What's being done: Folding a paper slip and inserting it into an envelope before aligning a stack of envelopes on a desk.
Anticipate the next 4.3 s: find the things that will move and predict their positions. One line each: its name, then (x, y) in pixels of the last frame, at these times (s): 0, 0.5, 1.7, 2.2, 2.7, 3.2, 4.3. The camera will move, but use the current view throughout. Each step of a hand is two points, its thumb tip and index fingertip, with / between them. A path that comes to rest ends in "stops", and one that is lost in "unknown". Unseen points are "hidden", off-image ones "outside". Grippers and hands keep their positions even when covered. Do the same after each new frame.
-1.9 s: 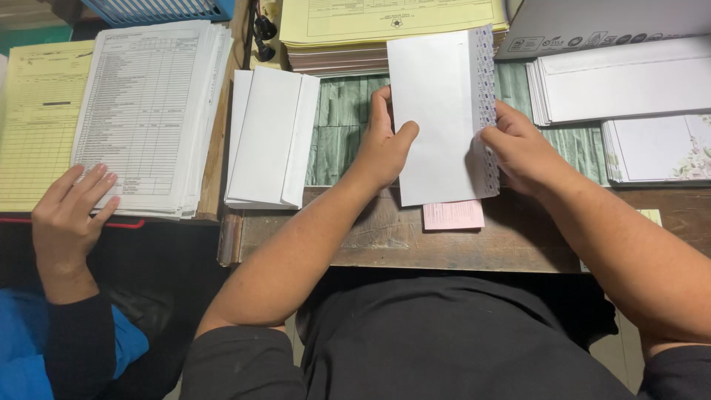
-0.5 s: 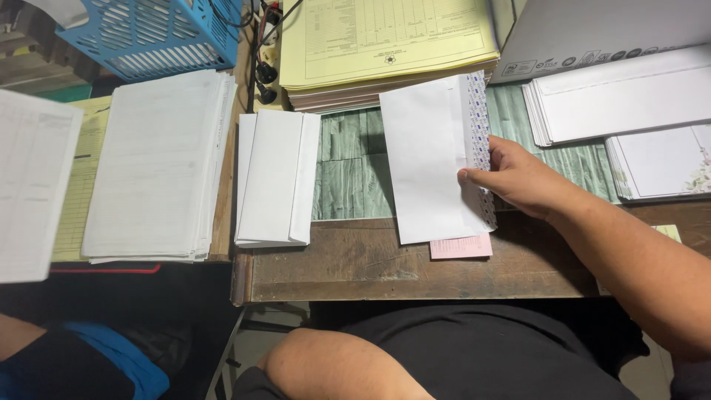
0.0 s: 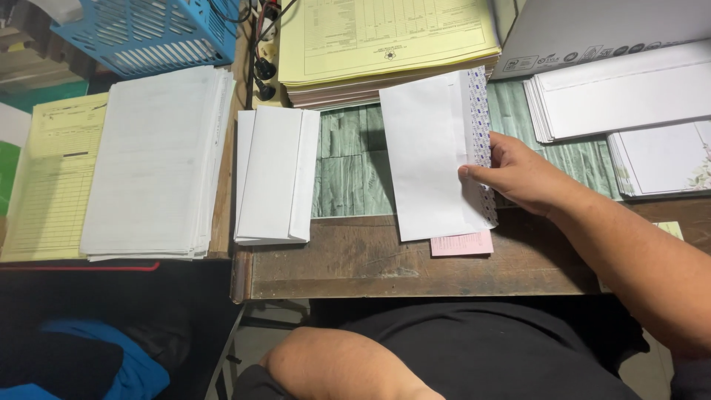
white envelope with patterned flap: (435, 154) (437, 157) (444, 156) (413, 146) stops
folded pink paper slip: (461, 243) (461, 243) (461, 243) (461, 243) (478, 211) (479, 231) (484, 153)
right hand: (462, 175)/(458, 159) (465, 176)/(461, 160) (463, 187)/(447, 163) (472, 174)/(453, 160) (474, 207)/(459, 181) (483, 194)/(478, 186) (484, 156)/(475, 133)

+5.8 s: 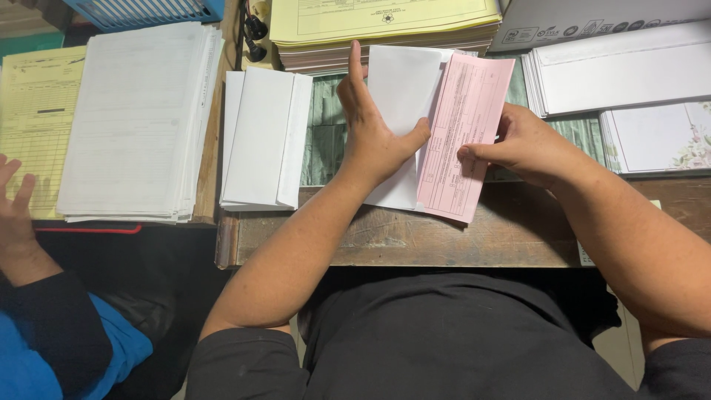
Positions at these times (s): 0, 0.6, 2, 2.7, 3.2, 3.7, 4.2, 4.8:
white envelope with patterned flap: (402, 114) (402, 112) (420, 136) (436, 147) (434, 133) (426, 116) (267, 126) (262, 126)
left hand: (424, 122)/(352, 46) (427, 122)/(350, 45) (402, 106)/(385, 62) (435, 132)/(405, 68) (425, 126)/(385, 69) (450, 165)/(400, 66) (308, 154)/(242, 90) (300, 155)/(231, 97)
right hand: (463, 153)/(459, 124) (471, 120)/(461, 116) (482, 127)/(478, 117) (461, 132)/(448, 127) (484, 105)/(488, 99) (470, 144)/(428, 131) (461, 162)/(420, 142) (457, 156)/(423, 142)

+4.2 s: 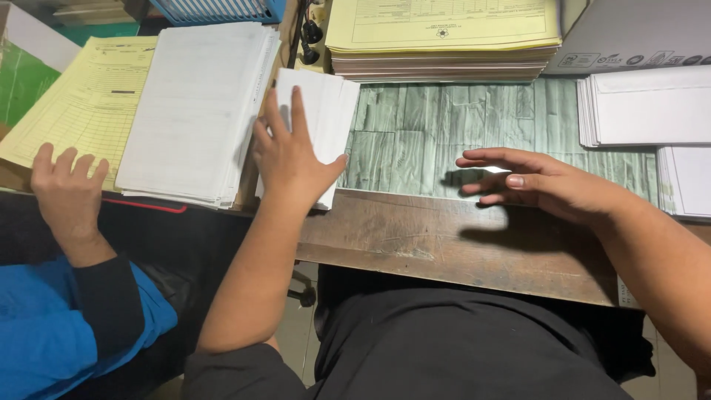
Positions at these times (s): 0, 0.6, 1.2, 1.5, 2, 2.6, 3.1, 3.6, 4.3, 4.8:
stack of white envelopes: (311, 142) (312, 139) (320, 137) (320, 137) (331, 138) (342, 142) (421, 192) (442, 208) (454, 168) (484, 120)
left hand: (350, 155)/(297, 89) (342, 155)/(286, 93) (336, 171)/(306, 90) (355, 161)/(284, 89) (357, 165)/(295, 97) (366, 177)/(311, 101) (410, 249)/(422, 144) (441, 237)/(439, 148) (443, 203)/(451, 141) (441, 138)/(416, 67)
right hand: (506, 181)/(464, 156) (502, 174)/(466, 156) (501, 173)/(467, 156) (502, 173)/(468, 157) (502, 175)/(468, 158) (502, 174)/(468, 159) (522, 138)/(506, 123) (508, 158)/(492, 131) (507, 180)/(503, 121) (547, 140)/(572, 97)

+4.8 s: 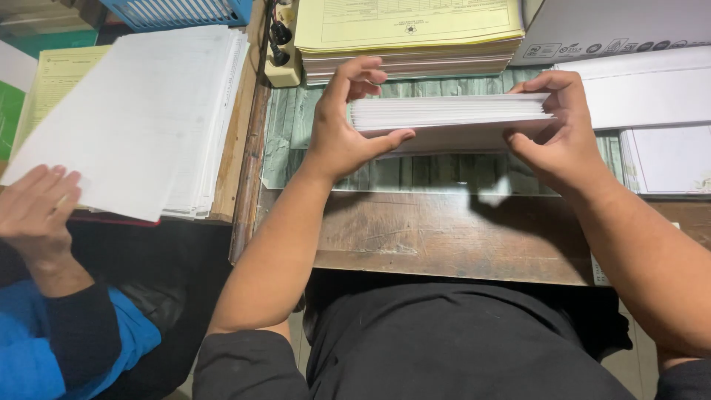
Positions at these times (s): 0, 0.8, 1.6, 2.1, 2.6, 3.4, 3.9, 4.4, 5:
stack of white envelopes: (450, 117) (458, 113) (435, 92) (437, 121) (454, 139) (461, 112) (458, 120) (458, 121) (456, 112)
left hand: (411, 136)/(380, 67) (403, 140)/(392, 100) (423, 134)/(408, 100) (398, 153)/(398, 123) (427, 145)/(459, 111) (394, 140)/(392, 106) (393, 143)/(393, 104) (391, 143)/(400, 119) (395, 137)/(399, 119)
right hand: (512, 132)/(532, 90) (497, 133)/(529, 80) (478, 133)/(499, 110) (472, 184)/(459, 127) (521, 154)/(530, 89) (508, 138)/(523, 87) (509, 146)/(516, 89) (497, 157)/(524, 86) (514, 114)/(517, 108)

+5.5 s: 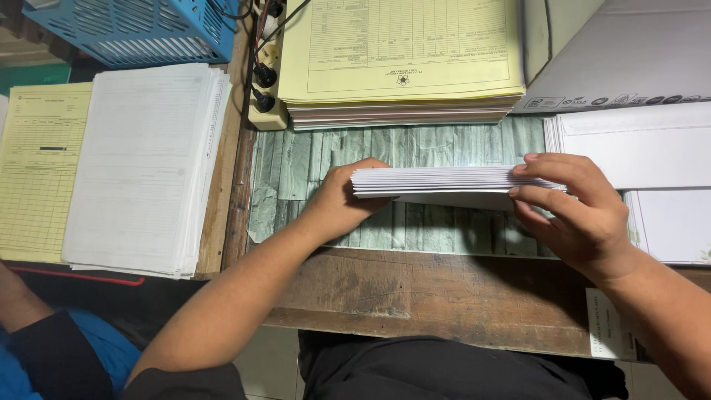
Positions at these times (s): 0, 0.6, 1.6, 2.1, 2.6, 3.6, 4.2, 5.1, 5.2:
stack of white envelopes: (450, 184) (455, 181) (457, 179) (459, 180) (463, 185) stops
left hand: (391, 200)/(395, 185) (395, 201)/(399, 181) (395, 203)/(398, 181) (394, 202)/(399, 181) (390, 206)/(397, 182) (381, 181)/(393, 164) (385, 195)/(395, 163) (385, 197)/(394, 156) (385, 199)/(394, 157)
right hand: (515, 193)/(517, 193) (528, 209)/(535, 200) (533, 188)/(534, 198) (527, 196)/(531, 191) (520, 214)/(545, 126) (521, 213)/(531, 141) (520, 222)/(529, 139) (537, 216)/(533, 136) (543, 207)/(533, 135)

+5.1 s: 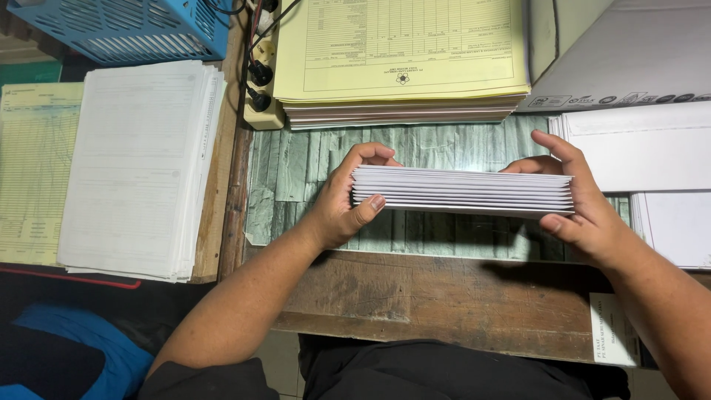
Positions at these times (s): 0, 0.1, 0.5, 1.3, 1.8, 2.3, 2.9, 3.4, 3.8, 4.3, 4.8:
left hand: (381, 201)/(390, 158) (381, 203)/(390, 158) (381, 203)/(390, 158) (377, 192)/(392, 160) (384, 197)/(392, 160) (384, 204)/(393, 160) (387, 210)/(392, 160) (387, 207)/(392, 160) (387, 212)/(389, 159) (401, 222)/(379, 160) (403, 197)/(403, 201)
right hand: (538, 219)/(535, 136) (545, 210)/(535, 135) (536, 212)/(534, 136) (536, 211)/(532, 137) (536, 210)/(532, 137) (538, 211)/(532, 138) (549, 199)/(529, 140) (552, 212)/(540, 136) (520, 230)/(531, 139) (509, 219)/(498, 184) (511, 212)/(501, 184)

